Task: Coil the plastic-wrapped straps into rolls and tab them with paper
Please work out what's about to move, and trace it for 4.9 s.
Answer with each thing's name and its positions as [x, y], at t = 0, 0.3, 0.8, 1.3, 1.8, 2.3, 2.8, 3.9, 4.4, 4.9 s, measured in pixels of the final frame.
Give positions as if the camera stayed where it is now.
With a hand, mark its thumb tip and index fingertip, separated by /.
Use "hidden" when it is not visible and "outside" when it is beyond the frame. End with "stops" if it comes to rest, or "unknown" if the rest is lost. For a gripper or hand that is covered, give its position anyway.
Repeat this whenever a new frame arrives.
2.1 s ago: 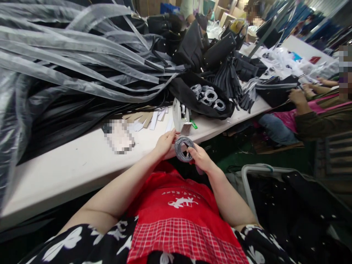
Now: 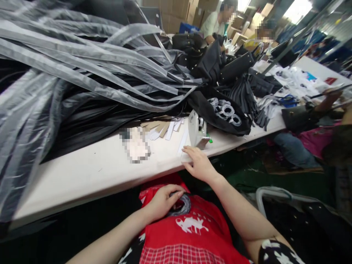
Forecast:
plastic-wrapped black strap: [181, 204] [179, 204] [182, 204] [180, 203] [182, 203] [184, 202] [190, 207] [193, 204] [185, 187] [192, 174]
white paper strip: [183, 142] [184, 138] [186, 144] [181, 144] [210, 195] [196, 203] [194, 193] [197, 194] [191, 186] [192, 176]
left hand: [183, 193]/[185, 195] [181, 191]/[184, 194] [185, 191]/[187, 194] [180, 187]/[184, 192] [185, 184]/[189, 189] [187, 186]/[190, 190] [195, 201]/[192, 204] [196, 200]/[192, 194] [193, 184]/[191, 177] [194, 174]/[190, 166]
right hand: [183, 164]/[181, 154] [185, 151]/[183, 149] [204, 154]/[203, 153] [184, 157]/[185, 157] [225, 198]/[230, 198] [199, 212]/[197, 213] [196, 178]/[193, 181] [195, 197]/[194, 196] [197, 198]/[189, 183] [212, 136]/[209, 136]

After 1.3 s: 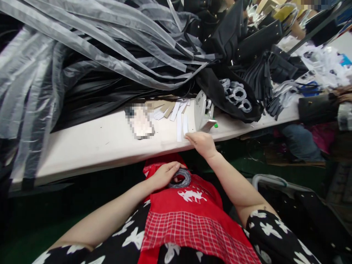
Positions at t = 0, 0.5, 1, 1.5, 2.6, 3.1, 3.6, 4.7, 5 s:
plastic-wrapped black strap: [180, 178] [182, 179] [185, 178] [190, 183] [193, 180] [186, 165] [194, 154] [199, 146] [198, 146]
white paper strip: [185, 125] [210, 174] [196, 179] [194, 171] [197, 172] [192, 165] [193, 156] [198, 146] [195, 145]
left hand: [182, 165]/[185, 170] [186, 163]/[189, 168] [189, 165]/[191, 169] [195, 178]/[191, 180] [196, 177]/[192, 172] [194, 163]/[193, 158] [196, 154]/[192, 147] [202, 147]/[198, 140] [203, 146]/[199, 142]
right hand: [187, 138]/[188, 138] [225, 177]/[230, 177] [198, 187]/[196, 188] [197, 159]/[194, 162] [195, 175]/[195, 174] [197, 176]/[190, 161] [219, 119]/[215, 119] [204, 150]/[203, 155] [201, 151]/[200, 155]

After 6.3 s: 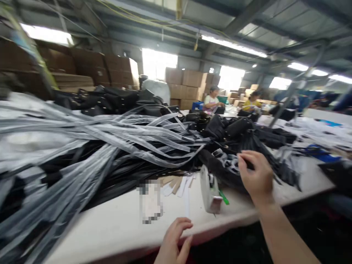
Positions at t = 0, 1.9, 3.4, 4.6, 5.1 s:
plastic-wrapped black strap: hidden outside outside [235, 251] [231, 246]
left hand: [189, 236]/[194, 227] outside [186, 259]/outside [230, 239]/[229, 263] [217, 237]/[214, 227]
right hand: [236, 161]/[235, 159] [316, 252]/[307, 255] outside [233, 230]/[232, 220] outside

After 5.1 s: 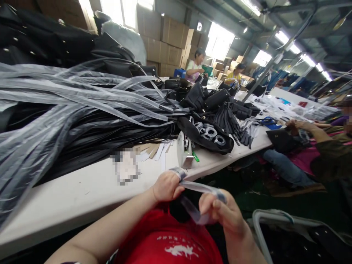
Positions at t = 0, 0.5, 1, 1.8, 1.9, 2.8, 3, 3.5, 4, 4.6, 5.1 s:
plastic-wrapped black strap: [194, 188] [178, 178] [190, 187] [195, 184] [188, 181] [181, 151] [188, 169] [182, 184] [184, 176] [185, 181] [187, 219]
left hand: [183, 184]/[183, 179] [173, 163]/[185, 167] [187, 172]/[187, 196] [187, 180]/[177, 193] [186, 175]/[179, 194] [170, 131]/[180, 144] [191, 160]/[190, 161] [189, 174]/[181, 194] [182, 158]/[186, 175] [189, 170]/[189, 171] [191, 203]/[196, 194]
right hand: [213, 195]/[200, 210] [166, 209]/[162, 207] [197, 185]/[197, 170] [197, 183]/[195, 185] [194, 185]/[192, 178] [179, 185]/[177, 190] [185, 188]/[175, 196] [192, 185]/[190, 185] [187, 175]/[182, 174] [182, 186]/[184, 183] [188, 214]/[192, 215]

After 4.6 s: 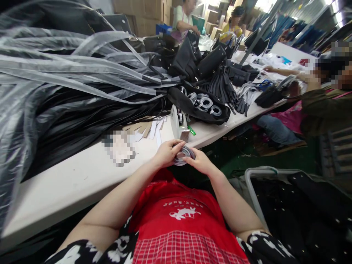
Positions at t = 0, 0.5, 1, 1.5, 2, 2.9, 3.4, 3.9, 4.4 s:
plastic-wrapped black strap: [183, 155] [189, 187] [178, 197] [171, 196] [169, 194] [173, 196] [172, 197] [174, 197] [177, 190]
white paper strip: [159, 139] [159, 139] [159, 139] [159, 139] [153, 135] [172, 193] [173, 187] [180, 177] [180, 174]
left hand: [185, 144]/[187, 145] [190, 173]/[195, 165] [176, 183]/[179, 187] [170, 186]/[174, 188] [169, 184]/[173, 185] [175, 180]/[180, 187] [172, 183]/[175, 188] [180, 189]/[176, 193] [177, 185]/[174, 189]
right hand: [181, 160]/[182, 157] [189, 182]/[192, 183] [177, 196]/[177, 196] [161, 150]/[165, 147] [168, 142]/[167, 141] [186, 201]/[190, 200] [180, 193]/[181, 190] [180, 174]/[181, 184] [179, 176]/[177, 179]

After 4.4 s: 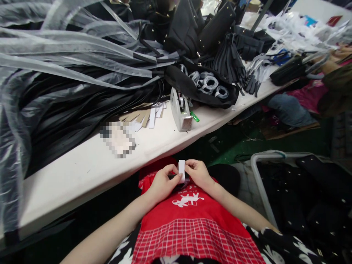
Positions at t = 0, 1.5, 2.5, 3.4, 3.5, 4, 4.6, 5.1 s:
plastic-wrapped black strap: [181, 180] [175, 165] [184, 178] [169, 153] [169, 146] [162, 146] [172, 145] [168, 148]
white paper strip: [181, 170] [179, 162] [186, 175] [173, 147] [171, 145] [164, 144] [173, 144] [169, 145]
left hand: [180, 175]/[177, 179] [180, 157]/[182, 156] [186, 180]/[185, 179] [173, 144]/[178, 140] [170, 142]/[173, 137] [162, 142]/[165, 136] [174, 142]/[175, 138] [168, 139]/[173, 138]
right hand: [183, 166]/[180, 169] [187, 167]/[176, 160] [186, 172]/[184, 172] [185, 159]/[173, 142] [189, 137]/[184, 123] [186, 118]/[188, 120] [177, 147]/[180, 153] [173, 150]/[173, 153]

